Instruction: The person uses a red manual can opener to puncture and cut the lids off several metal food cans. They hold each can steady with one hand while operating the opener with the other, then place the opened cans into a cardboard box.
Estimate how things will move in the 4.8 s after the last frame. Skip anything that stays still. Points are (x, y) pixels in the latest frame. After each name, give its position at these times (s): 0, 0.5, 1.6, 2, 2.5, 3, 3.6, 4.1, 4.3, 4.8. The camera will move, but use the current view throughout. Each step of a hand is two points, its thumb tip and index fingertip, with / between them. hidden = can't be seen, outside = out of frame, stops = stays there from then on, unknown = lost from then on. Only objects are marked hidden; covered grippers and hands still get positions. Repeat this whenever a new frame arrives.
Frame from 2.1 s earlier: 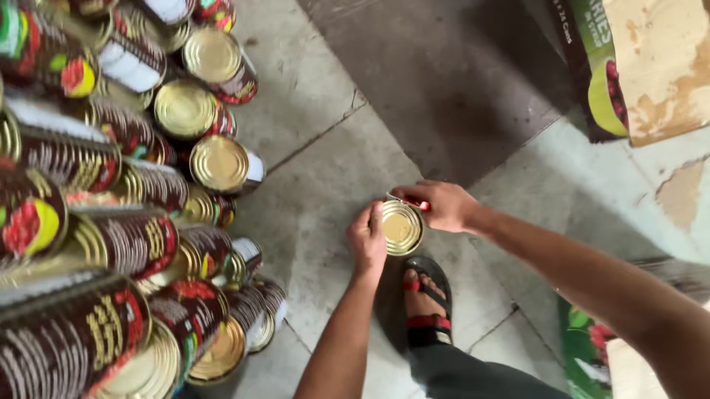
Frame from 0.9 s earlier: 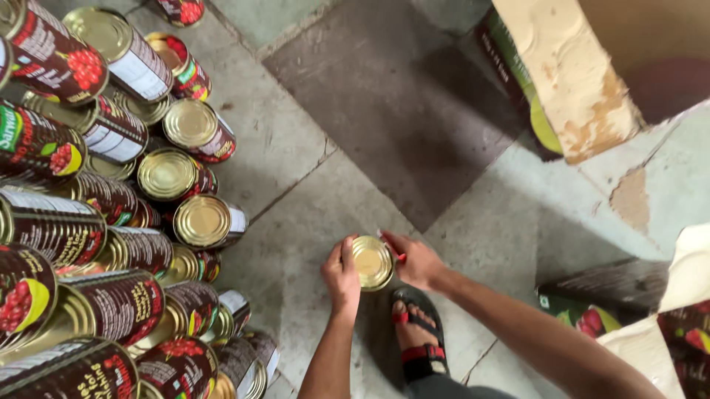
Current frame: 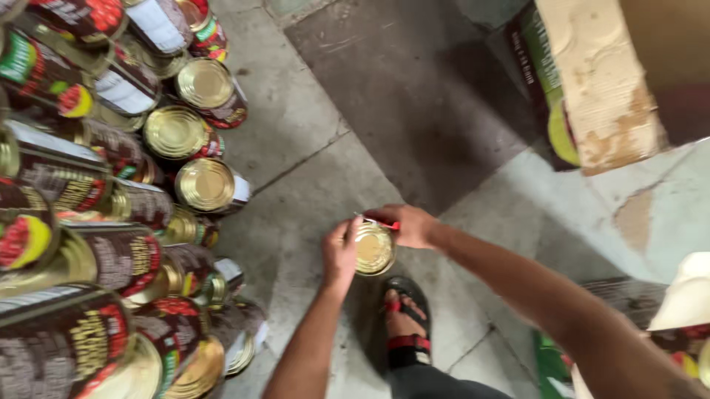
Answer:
red can opener: (382, 222) (396, 246) (370, 229) (360, 229) (374, 244) (400, 235) (394, 221) (391, 224) (401, 247) (396, 237)
cherry can with gold lid: (371, 248) (366, 251) (359, 256) (356, 257) (351, 260) (374, 252) (369, 251) (362, 250) (363, 258) (363, 257)
left hand: (354, 220)/(357, 224) (342, 231)/(349, 227) (341, 231)/(342, 228) (340, 234)/(344, 235) (324, 235)/(335, 234) (357, 225)/(365, 225) (356, 215)/(364, 217) (340, 198)/(351, 201) (344, 211)/(356, 215) (355, 220)/(362, 223)
right hand: (380, 236)/(366, 214) (390, 259)/(388, 226) (377, 246)/(368, 217) (373, 248)/(360, 224) (381, 264)/(374, 232) (389, 247)/(386, 218) (393, 233)/(378, 197) (380, 243)/(373, 208) (392, 264)/(388, 231) (393, 247)/(385, 225)

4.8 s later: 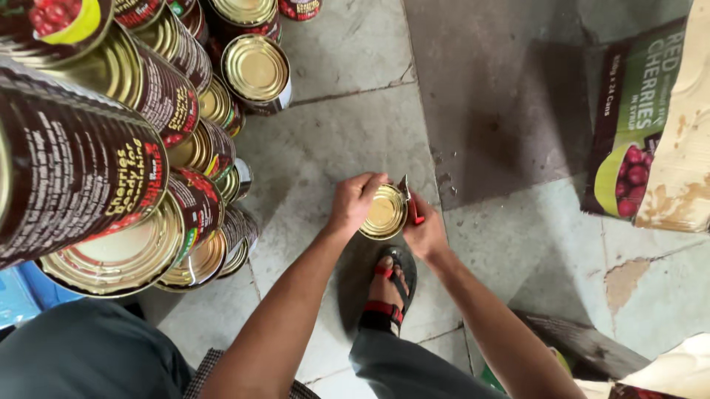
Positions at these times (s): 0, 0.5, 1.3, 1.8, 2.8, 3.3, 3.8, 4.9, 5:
red can opener: (412, 205) (413, 196) (442, 239) (382, 247) (348, 212) (344, 202) (430, 219) (423, 234) (426, 226)
cherry can with gold lid: (382, 212) (380, 211) (276, 147) (253, 138) stops
cherry can with gold lid: hidden hidden hidden hidden outside (396, 209) (394, 209) (397, 221) (398, 221)
left hand: (385, 173)/(388, 178) (395, 202)/(389, 178) (277, 158)/(280, 112) (368, 240)/(370, 227) (345, 201)/(344, 192) (331, 182)/(339, 171) (386, 187)/(378, 179) (396, 192)/(396, 186) (394, 191)/(395, 188)
right hand: (405, 214)/(405, 190) (423, 223)/(439, 180) (424, 250)/(436, 235) (394, 275)/(412, 236) outside/(648, 389) (406, 219)/(437, 181) (417, 232)/(420, 208) (403, 242)/(408, 218) (409, 235)/(417, 199)

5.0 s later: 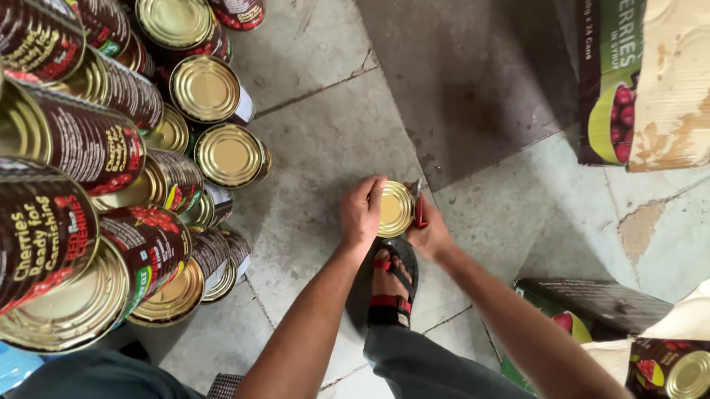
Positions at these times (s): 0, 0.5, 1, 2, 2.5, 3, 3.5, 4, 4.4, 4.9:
red can opener: (420, 208) (420, 199) (415, 197) (399, 198) (389, 190) (402, 218) (404, 204) (402, 193) (393, 181) (400, 214)
cherry can with gold lid: (390, 208) (392, 209) (384, 205) (375, 214) (374, 215) (373, 210) (375, 208) (376, 207) (374, 206) (370, 212)
left hand: (381, 180)/(383, 177) (386, 178)/(386, 176) (390, 173)/(388, 172) (368, 185)/(370, 183) (366, 176)/(366, 185) (353, 187)/(361, 182) (358, 183)/(367, 179) (358, 181)/(366, 177) (359, 181)/(367, 177) (348, 190)/(357, 184)
right hand: (406, 220)/(408, 184) (419, 211)/(406, 178) (408, 219)/(399, 185) (402, 213)/(389, 178) (390, 203)/(379, 175) (390, 231)/(399, 195) (401, 219)/(400, 188) (403, 202)/(389, 172) (391, 193)/(381, 169) (386, 229)/(392, 194)

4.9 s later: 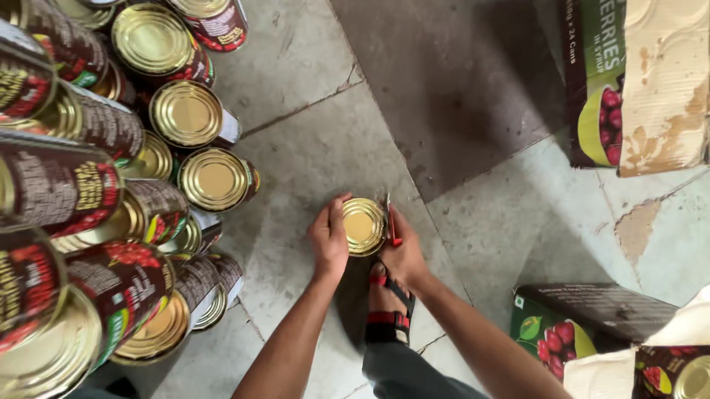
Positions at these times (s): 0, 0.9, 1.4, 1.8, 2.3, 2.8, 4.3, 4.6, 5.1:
red can opener: (393, 225) (387, 203) (387, 231) (389, 223) (386, 212) (380, 202) (383, 216) (376, 213) (450, 226)
cherry can with gold lid: (362, 226) (363, 222) (353, 226) (356, 223) (357, 227) (358, 225) (352, 233) (353, 233) (332, 227)
left hand: (337, 204)/(347, 198) (343, 194)/(354, 193) (317, 188)/(334, 185) (341, 194)/(349, 193) (348, 190)/(354, 192) (347, 184)/(352, 189) (334, 196)/(344, 199) (348, 209)/(340, 193) (328, 250)/(334, 200)
right hand: (380, 242)/(384, 205) (379, 213)/(372, 184) (375, 237)/(380, 201) (379, 242)/(377, 207) (388, 229)/(378, 196) (372, 210)/(369, 182) (381, 232)/(374, 198) (386, 236)/(383, 193) (437, 246)/(442, 220)

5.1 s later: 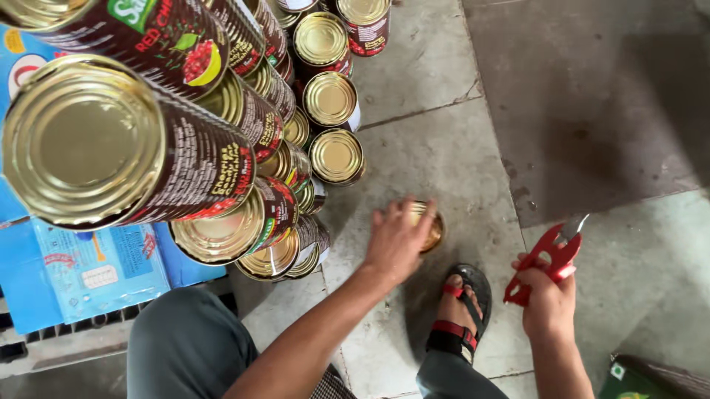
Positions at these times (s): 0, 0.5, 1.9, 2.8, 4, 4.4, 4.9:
red can opener: (546, 259) (522, 284) (435, 233) (494, 231) (492, 226) (489, 218) (493, 214)
cherry can with gold lid: (420, 226) (353, 216) stops
cherry can with gold lid: hidden hidden outside (462, 216) (465, 229) (463, 228) (467, 219)
left hand: (411, 248)/(429, 202) (349, 222)/(349, 183) (421, 216)/(423, 220) (455, 194)/(450, 185) (461, 198)/(460, 193) (460, 198)/(461, 194) (467, 181)/(471, 181)
right hand: (526, 276)/(537, 252) (508, 300)/(507, 281) (600, 323)/outside (484, 247)/(488, 229) (489, 244)/(485, 210) (488, 227)/(479, 197) (479, 225)/(486, 194)

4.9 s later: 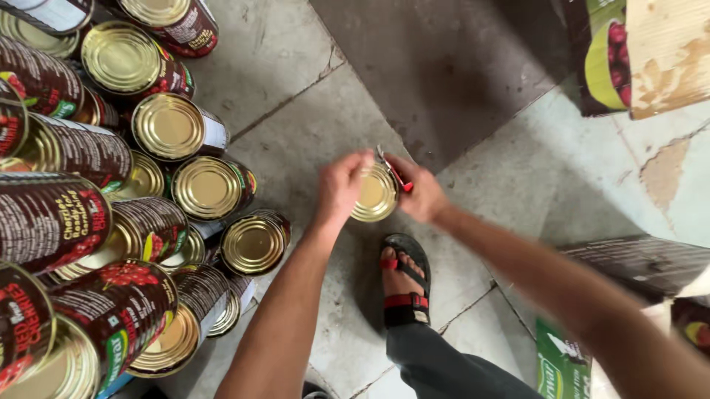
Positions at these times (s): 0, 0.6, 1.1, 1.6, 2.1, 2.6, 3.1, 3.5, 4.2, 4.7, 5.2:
red can opener: (397, 174) (408, 190) (407, 177) (397, 170) (401, 198) (400, 193) (391, 180) (395, 188) (386, 181) (395, 196) (406, 201)
cherry can with gold lid: (373, 192) (375, 198) (378, 195) (378, 194) (367, 205) (368, 202) (368, 203) (368, 205) (367, 206) (361, 196) (372, 197)
left hand: (358, 155)/(363, 152) (352, 176)/(356, 167) (358, 171)/(361, 164) (363, 165)/(365, 159) (342, 183)/(349, 178) (345, 177)/(352, 174) (348, 177)/(352, 176) (349, 181)/(351, 176) (352, 177)/(355, 176) (315, 172)/(331, 167) (348, 173)/(352, 168)
right hand: (389, 190)/(384, 158) (394, 207)/(396, 172) (409, 190)/(393, 160) (395, 181)/(379, 151) (394, 218)/(388, 195) (400, 206)/(391, 176) (391, 192)/(377, 169) (396, 202)/(381, 172) (383, 196)/(367, 164) (375, 208)/(377, 175) (386, 217)/(381, 190)

